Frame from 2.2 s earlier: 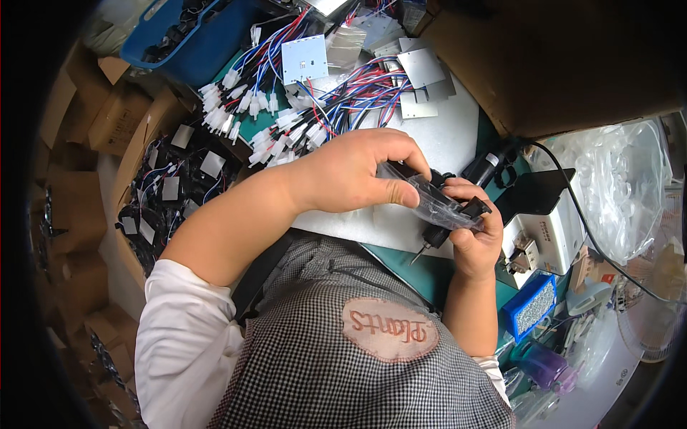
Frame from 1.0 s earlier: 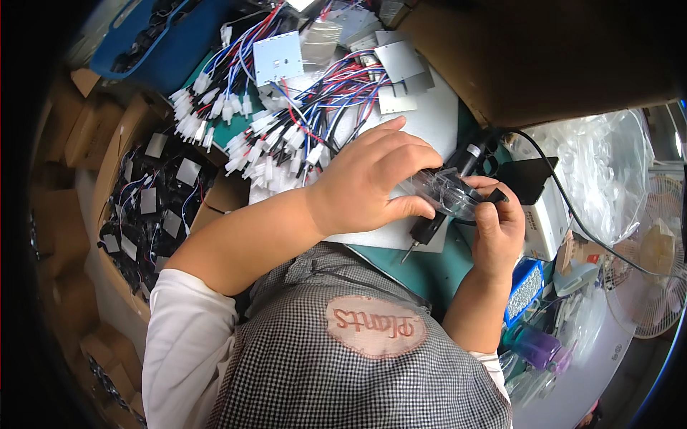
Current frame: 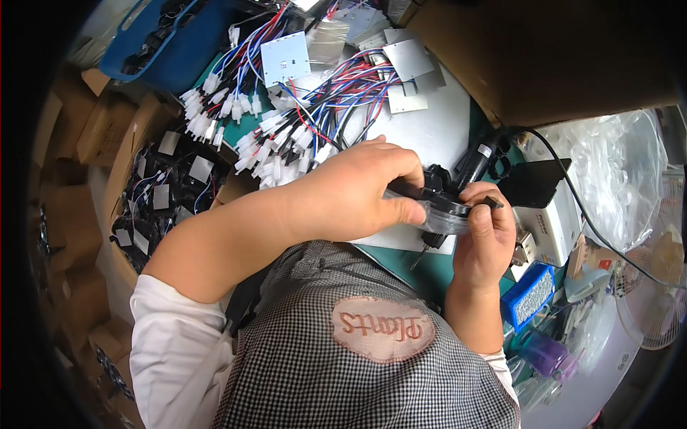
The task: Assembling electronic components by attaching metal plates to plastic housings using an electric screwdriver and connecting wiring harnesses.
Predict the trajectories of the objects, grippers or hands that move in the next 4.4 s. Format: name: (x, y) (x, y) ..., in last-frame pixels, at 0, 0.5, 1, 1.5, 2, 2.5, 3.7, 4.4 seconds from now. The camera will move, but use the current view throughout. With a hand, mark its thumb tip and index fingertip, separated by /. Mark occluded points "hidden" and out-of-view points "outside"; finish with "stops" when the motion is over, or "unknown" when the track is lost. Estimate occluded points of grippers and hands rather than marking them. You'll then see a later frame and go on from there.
black plastic lamp housing with clear cover: (440, 208) (445, 206) (434, 194) (469, 220) (474, 228) (462, 220) (417, 172) (445, 172)
left hand: (416, 223)/(409, 190) (426, 220)/(420, 181) (421, 221)/(417, 164) (417, 196)/(448, 168) (424, 192)/(443, 199) (433, 264)/(461, 176) (364, 203)/(392, 192) (422, 220)/(423, 205)
right hand: (477, 210)/(469, 208) (455, 239)/(467, 205) (435, 223)/(462, 192) (515, 272)/(517, 228) (519, 270)/(520, 222) (461, 267)/(490, 215) (448, 210)/(458, 181) (470, 184)/(481, 164)

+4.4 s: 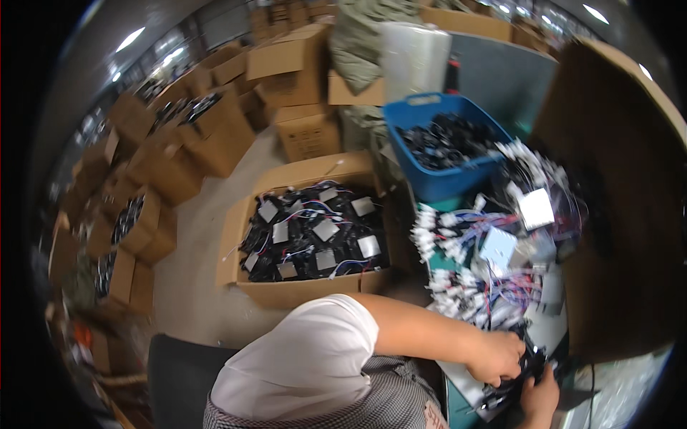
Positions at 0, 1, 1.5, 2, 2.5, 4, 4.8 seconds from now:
black plastic lamp housing with clear cover: (524, 363) (527, 347) (518, 363) stops
black electric screwdriver: (505, 399) (543, 424) outside outside outside hidden outside
left hand: (492, 384)/(498, 375) (509, 383)/(513, 379) (493, 380)/(507, 374) (619, 387)/(625, 386) (615, 384)/(619, 378) (499, 369)/(512, 363) (555, 357)/(559, 354)
right hand: (532, 378)/(546, 368) (573, 364)/(589, 354) outside/(575, 428) outside outside unknown

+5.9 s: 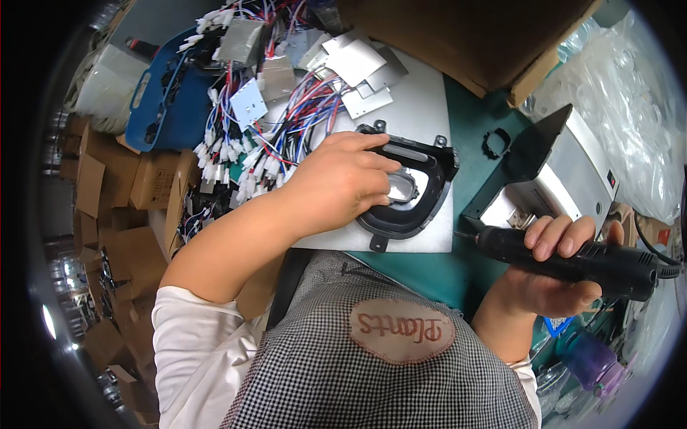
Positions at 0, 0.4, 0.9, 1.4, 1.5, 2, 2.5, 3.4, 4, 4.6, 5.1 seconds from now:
black plastic lamp housing with clear cover: (408, 187) (408, 187) (408, 187) (408, 187) (408, 187) (408, 187) (408, 187) (409, 192) (415, 190) (425, 211) (425, 208)
black electric screwdriver: (567, 262) (567, 259) (570, 262) (578, 290) (583, 309) (593, 344) (587, 335) (531, 246) (494, 238) (602, 313) (594, 309)
square metal plate with wiring harness: (355, 60) (360, 64) (358, 61) (300, 10) (253, 5) (242, 137) (304, 170) (401, 178) (405, 180) (419, 197) (420, 196)
left hand: (376, 200)/(380, 190) (350, 95)/(368, 55) (343, 82)/(357, 34) (292, 42)/outside (242, 22)/outside (187, 178)/(260, 91) (267, 229)/(321, 129) (386, 199)/(400, 144) (392, 203)/(408, 149) (403, 221)/(420, 167) (398, 222)/(420, 166)
right hand: (594, 319)/(623, 218) (590, 302)/(615, 214) (590, 301)/(617, 218) (593, 338)/(636, 248) (592, 366)/(647, 276) (579, 412)/(657, 323) (565, 394)/(649, 292) (564, 357)/(613, 175) (464, 320)/(547, 137) (610, 392)/(668, 282) (604, 385)/(656, 270)

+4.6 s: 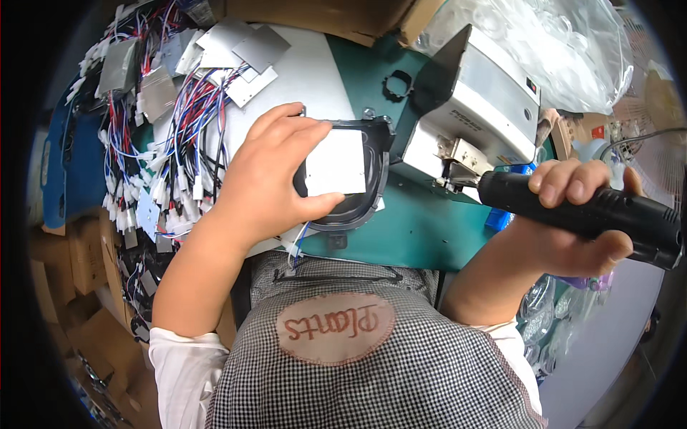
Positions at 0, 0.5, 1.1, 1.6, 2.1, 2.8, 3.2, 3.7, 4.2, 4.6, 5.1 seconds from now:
black plastic lamp housing with clear cover: (346, 174) (345, 171) (342, 172) (342, 173) (342, 173) (342, 173) (341, 176) (326, 146) hidden hidden hidden
black electric screwdriver: (580, 212) (569, 212) (574, 227) (564, 218) (568, 227) (575, 238) (570, 232) (572, 246) hidden hidden hidden
square metal plate with wiring harness: (335, 162) (335, 160) (336, 159) (336, 158) (336, 159) (336, 159) (335, 162) (327, 143) hidden hidden hidden
left hand: (326, 193)/(325, 129) (321, 196)/(325, 128) (317, 195)/(314, 125) (320, 195)/(314, 126) (318, 195)/(314, 127) (316, 196)/(313, 128) (316, 199)/(311, 128) (384, 231)/(388, 182) (342, 181)/(357, 170) (275, 210)/(290, 198) (346, 186)/(359, 185)
right hand: (624, 284)/(638, 164) (615, 280)/(622, 155) (606, 299)/(635, 189) (600, 293)/(607, 159) (600, 301)/(632, 187) (609, 319)/(647, 205) (601, 307)/(632, 199) (619, 337)/(666, 209) (603, 77)/outside outside (302, 67)/outside

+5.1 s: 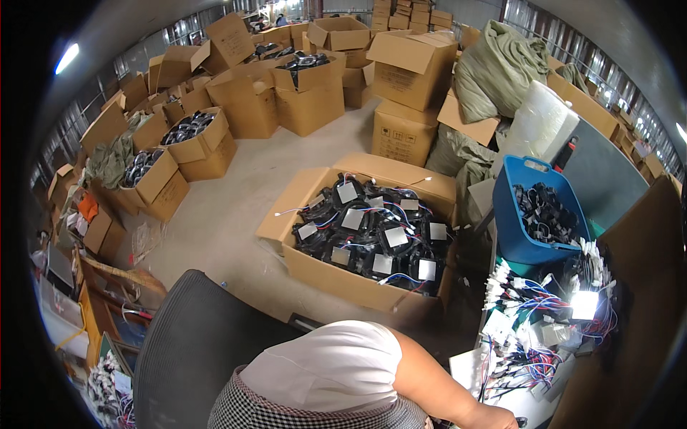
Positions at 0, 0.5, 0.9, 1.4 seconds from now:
left hand: outside (498, 424)/(528, 413) outside outside/(513, 428)

